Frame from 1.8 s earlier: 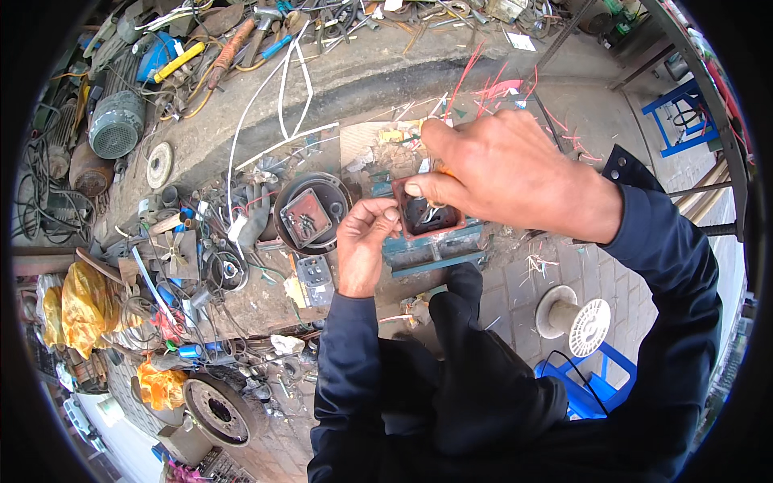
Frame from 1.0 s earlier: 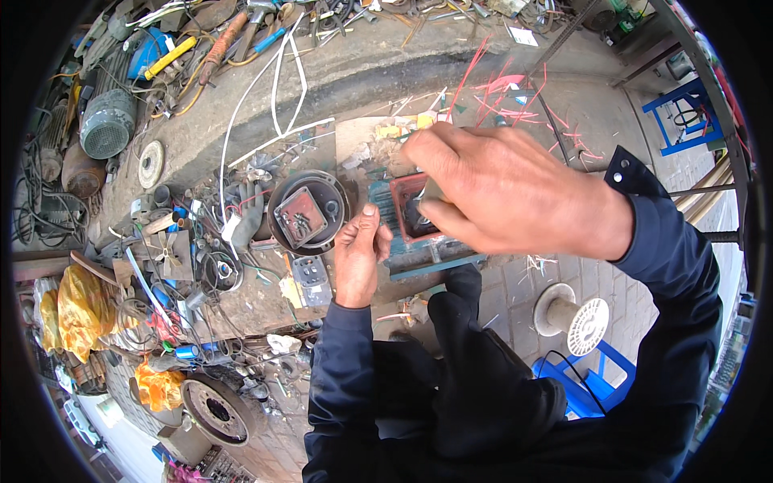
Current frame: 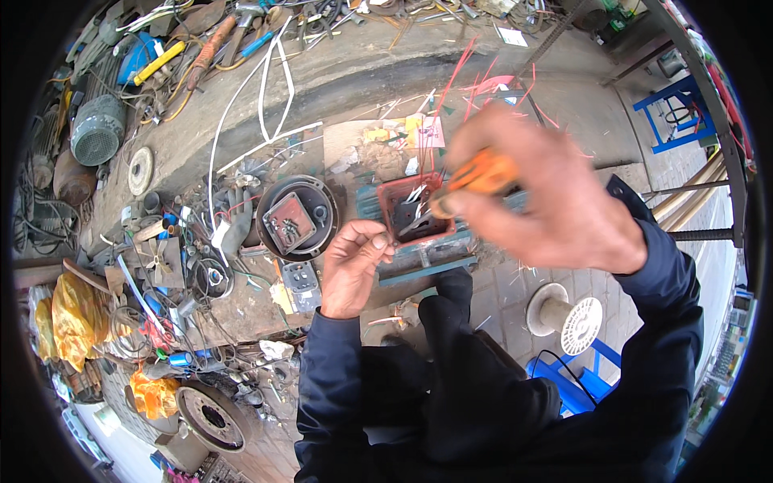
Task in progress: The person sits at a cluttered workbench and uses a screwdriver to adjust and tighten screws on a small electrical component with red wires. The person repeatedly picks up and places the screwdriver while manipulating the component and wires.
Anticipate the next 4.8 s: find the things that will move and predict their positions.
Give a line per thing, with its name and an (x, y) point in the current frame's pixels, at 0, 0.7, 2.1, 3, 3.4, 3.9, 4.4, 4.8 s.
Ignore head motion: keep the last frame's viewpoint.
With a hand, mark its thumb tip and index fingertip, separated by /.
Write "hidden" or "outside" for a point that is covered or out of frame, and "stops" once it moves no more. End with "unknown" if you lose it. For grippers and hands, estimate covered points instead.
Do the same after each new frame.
orange and black screwdriver: (469, 181) (518, 180) (484, 193) (465, 188) (460, 225) (459, 180) (466, 184) hidden
left hand: (380, 238)/(380, 230) (389, 244)/(389, 233) (435, 227)/(437, 219) (430, 227)/(441, 218) (431, 225)/(438, 204) (387, 217)/(399, 204) (394, 232)/(376, 186) (397, 235)/(384, 186)
right hand: (460, 199)/(466, 159) (535, 171)/(549, 142) (490, 215)/(473, 175) (469, 205)/(459, 179) (470, 214)/(446, 192) (468, 194)/(473, 153) (456, 194)/(463, 149) (450, 184)/(453, 138)

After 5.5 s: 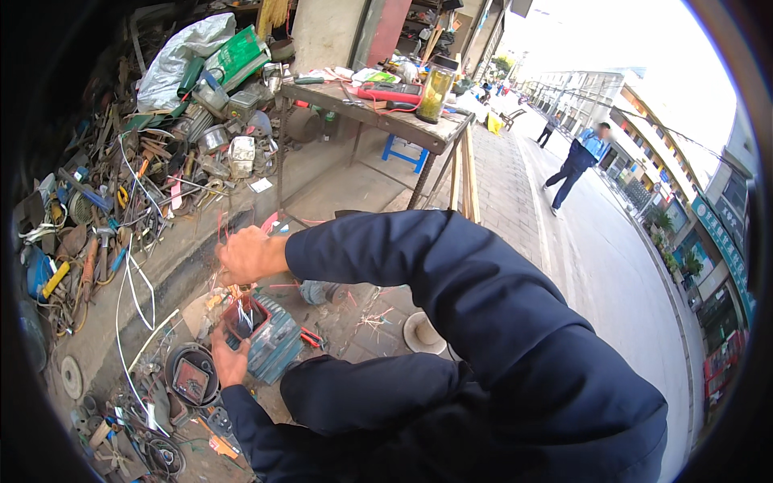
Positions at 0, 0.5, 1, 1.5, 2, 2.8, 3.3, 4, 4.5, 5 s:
right hand: (234, 282)/(225, 253) (233, 284)/(225, 257) (239, 282)/(240, 259) (239, 274)/(237, 251) (234, 279)/(229, 257) (243, 278)/(234, 256) (240, 281)/(234, 258) (240, 273)/(235, 248) (235, 282)/(225, 257) (244, 275)/(237, 254)

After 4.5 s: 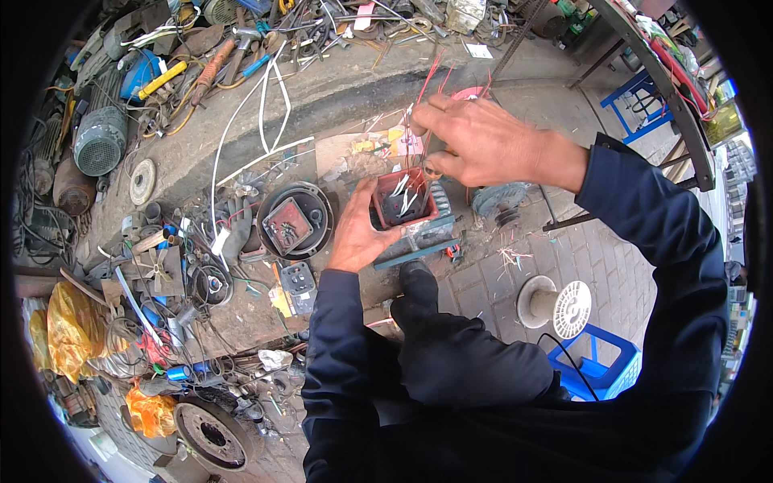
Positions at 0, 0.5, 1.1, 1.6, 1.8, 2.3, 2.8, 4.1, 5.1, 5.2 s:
orange and black screwdriver: (434, 152) (441, 147) (444, 151) (447, 145) (440, 157) (448, 145) (402, 124) (385, 134) stops
right hand: (425, 163)/(427, 122) (442, 160)/(447, 128) (444, 163)/(445, 130) (441, 157)/(448, 126) (442, 175)/(440, 142) (441, 161)/(448, 135) (413, 132)/(408, 111) (377, 142)/(383, 111) (379, 144)/(380, 109) (369, 146)/(366, 111)

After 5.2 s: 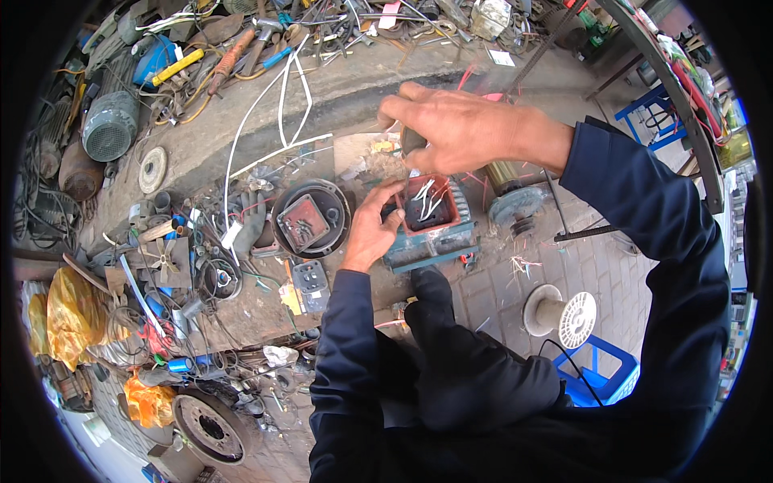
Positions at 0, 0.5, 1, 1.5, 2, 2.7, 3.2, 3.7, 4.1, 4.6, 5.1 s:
orange and black screwdriver: (412, 141) (411, 136) (407, 139) (408, 136) (420, 137) (427, 128) (412, 132) (405, 138) (402, 136) (414, 131) (443, 139)
right hand: (401, 150)/(399, 114) (409, 140)/(412, 108) (397, 147)/(403, 111) (408, 146)/(406, 111) (421, 143)/(424, 113) (425, 136)/(429, 108) (415, 141)/(416, 109) (400, 151)/(399, 114) (405, 146)/(402, 112) (421, 135)/(417, 107) (450, 144)/(447, 114)

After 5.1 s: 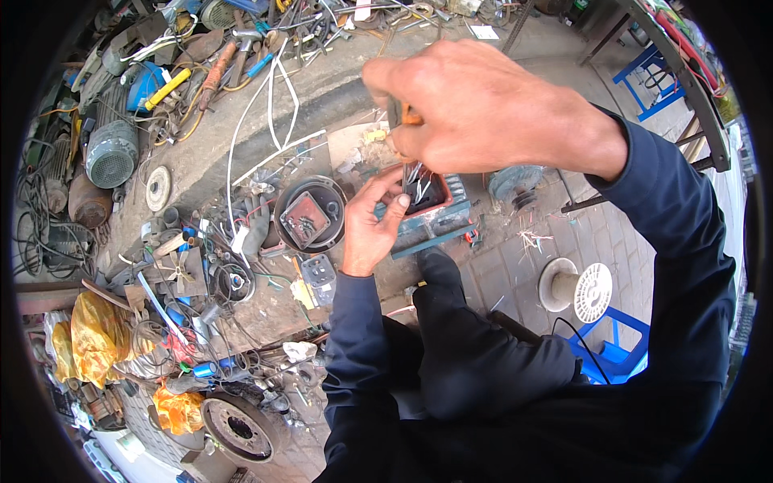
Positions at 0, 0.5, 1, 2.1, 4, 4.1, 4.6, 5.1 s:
orange and black screwdriver: (405, 121) (384, 148) hidden (398, 161) (416, 152) (416, 151) (417, 143) (486, 113)
bunch of red wires with white sleeves: (422, 181) (422, 181) (422, 181) (422, 181) (422, 181) (422, 181) (422, 181) (416, 111)
left hand: (404, 199)/(401, 178) (410, 199)/(407, 188) (408, 200)/(406, 191) (405, 205)/(410, 192) (428, 195)/(427, 185) (426, 195)/(425, 186) (402, 199)/(411, 185) (432, 176)/(414, 161)
right hand: (412, 125)/(406, 96) (402, 152)/(394, 129) (401, 157)/(389, 135) (401, 166)/(406, 130) (427, 160)/(409, 130) (423, 161)/(408, 128) (410, 149)/(419, 121) (487, 119)/(492, 92)

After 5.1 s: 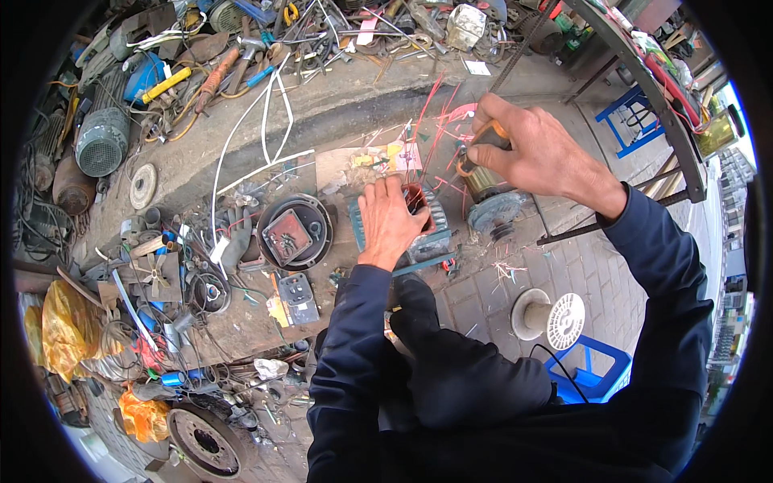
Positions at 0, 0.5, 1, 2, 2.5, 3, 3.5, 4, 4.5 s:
orange and black screwdriver: (478, 147) (442, 144) (440, 143) (424, 146) (422, 145) (421, 135) stops
bunch of red wires with white sleeves: (413, 140) (358, 141) (350, 140) (353, 138) (362, 138) (360, 138) (365, 138) stops
left hand: (417, 204)/(401, 188) (390, 191)/(385, 190) (386, 191)/(382, 189) (389, 193)/(385, 191) (392, 193)/(388, 193) stops
right hand: (479, 153)/(485, 128) (444, 152)/(447, 128) (442, 150)/(446, 126) (417, 154)/(420, 123) (414, 150)/(412, 118) (409, 149)/(421, 118) (414, 143)/(422, 110) (424, 136)/(428, 113) (419, 141)/(435, 115)

